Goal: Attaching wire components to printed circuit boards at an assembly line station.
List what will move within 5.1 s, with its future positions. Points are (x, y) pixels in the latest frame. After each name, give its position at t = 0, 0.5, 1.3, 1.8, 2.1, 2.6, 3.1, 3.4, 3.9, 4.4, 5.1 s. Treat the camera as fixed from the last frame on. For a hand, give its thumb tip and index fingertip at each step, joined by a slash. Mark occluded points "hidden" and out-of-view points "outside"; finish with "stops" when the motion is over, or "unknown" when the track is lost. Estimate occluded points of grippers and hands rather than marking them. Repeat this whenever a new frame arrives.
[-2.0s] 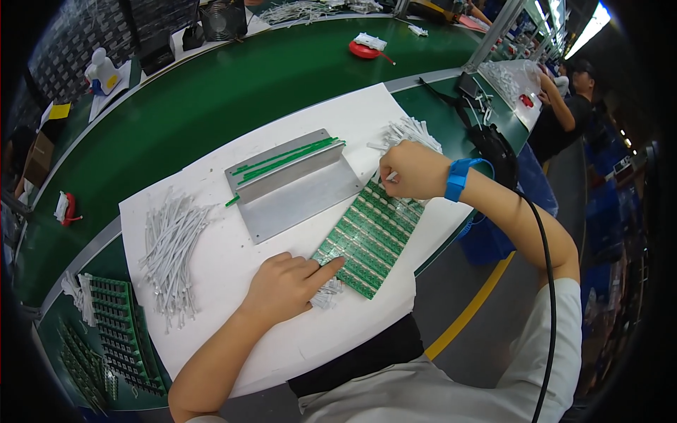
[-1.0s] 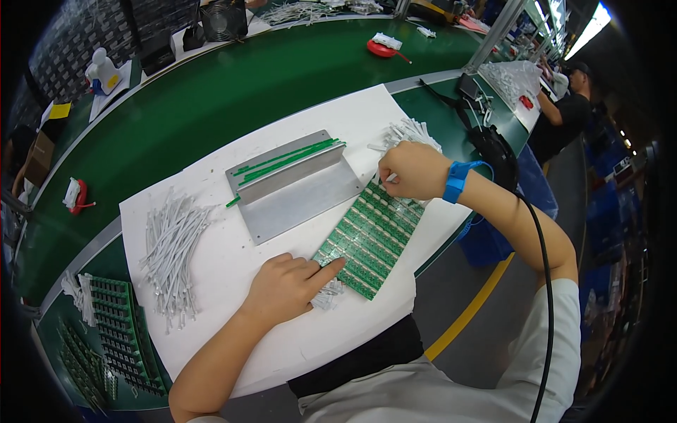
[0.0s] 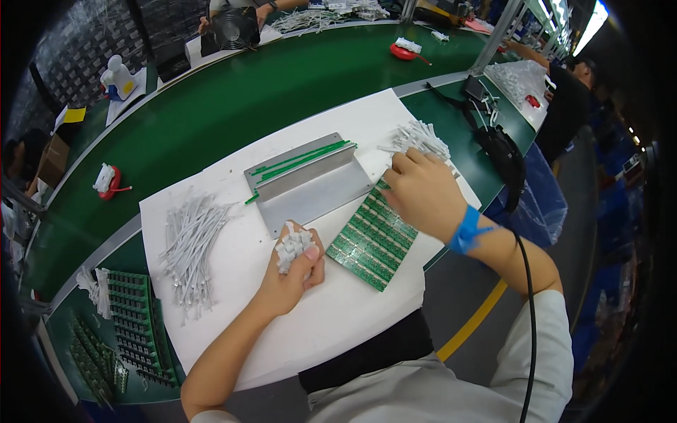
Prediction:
bunch of white wires: (294, 250) (317, 264) (333, 277) (337, 286) (338, 287) (338, 287) (306, 259) (320, 271) (318, 271) (310, 261) (343, 288)
white connector wire: hidden (332, 262) (411, 183) (409, 180) (406, 181) (406, 179) (399, 176) stops
white connector wire: hidden hidden hidden hidden hidden hidden hidden hidden (334, 253) (356, 271) (407, 192)
left hand: (319, 248)/(306, 250) (317, 244)/(347, 268) (325, 276)/(338, 261) (325, 279)/(349, 259) (324, 280)/(349, 259) (324, 283)/(349, 260) (327, 258)/(320, 254) (331, 256)/(339, 273) (325, 249)/(339, 271) (322, 245)/(333, 262) (332, 283)/(349, 263)
right hand: (395, 192)/(395, 188) (335, 279)/(334, 259) (408, 186)/(406, 180) (409, 186)/(408, 182) (408, 187)/(406, 183) (403, 188)/(401, 183) (399, 193)/(401, 181) (344, 269)/(345, 251) (344, 265)/(339, 246) (368, 260)/(377, 252) (416, 191)/(415, 189)

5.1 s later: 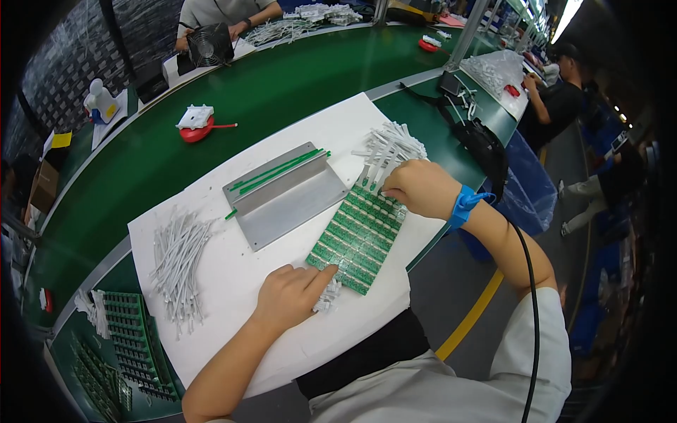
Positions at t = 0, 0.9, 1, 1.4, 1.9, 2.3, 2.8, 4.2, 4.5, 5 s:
bunch of white wires: (328, 294) (329, 297) (329, 296) (329, 297) (329, 296) (329, 297) (328, 297) (325, 292) (312, 288) (357, 224)
white connector wire: (385, 195) (391, 188) (391, 187) (392, 186) (392, 185) (393, 185) (393, 185) (391, 186) (377, 179) (377, 179)
left hand: (318, 290)/(332, 269) (318, 298)/(334, 269) (318, 297)/(334, 269) (320, 297)/(334, 269) (319, 297)/(334, 270) (318, 297)/(334, 270) (317, 297)/(334, 269) (313, 297)/(334, 268) (317, 287)/(321, 268) (342, 229)/(364, 201)
right hand: (394, 193)/(393, 191) (391, 196)/(390, 190) (390, 198)/(390, 192) (391, 197)/(391, 191) (392, 194)/(391, 190) (392, 195)/(392, 191) (392, 196)/(392, 192) (390, 197)/(388, 193) (396, 203)/(398, 184) (387, 234)/(394, 219)

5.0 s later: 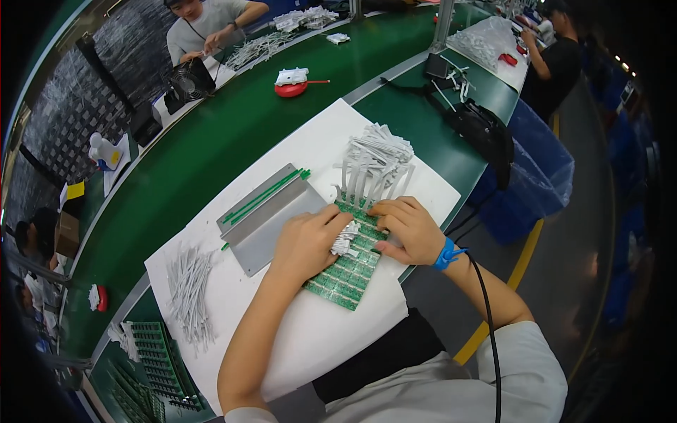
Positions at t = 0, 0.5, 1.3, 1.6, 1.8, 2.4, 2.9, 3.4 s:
bunch of white wires: (345, 239) (329, 250) (312, 293) (315, 297) (312, 293) (319, 290) (318, 290) (297, 288)
left hand: (331, 245)/(348, 216) (330, 253)/(332, 234) (319, 292)/(315, 264) (323, 294)/(316, 264) (319, 294)/(311, 261) (312, 295)/(317, 268) (311, 295)/(316, 270) (310, 290)/(294, 258)
right hand: (377, 245)/(382, 229) (370, 216)/(378, 209) (380, 197)/(372, 194) (376, 205)/(377, 202) (377, 205)/(378, 201) (376, 207)/(376, 201) (375, 206)/(375, 200) (367, 208)/(367, 204)

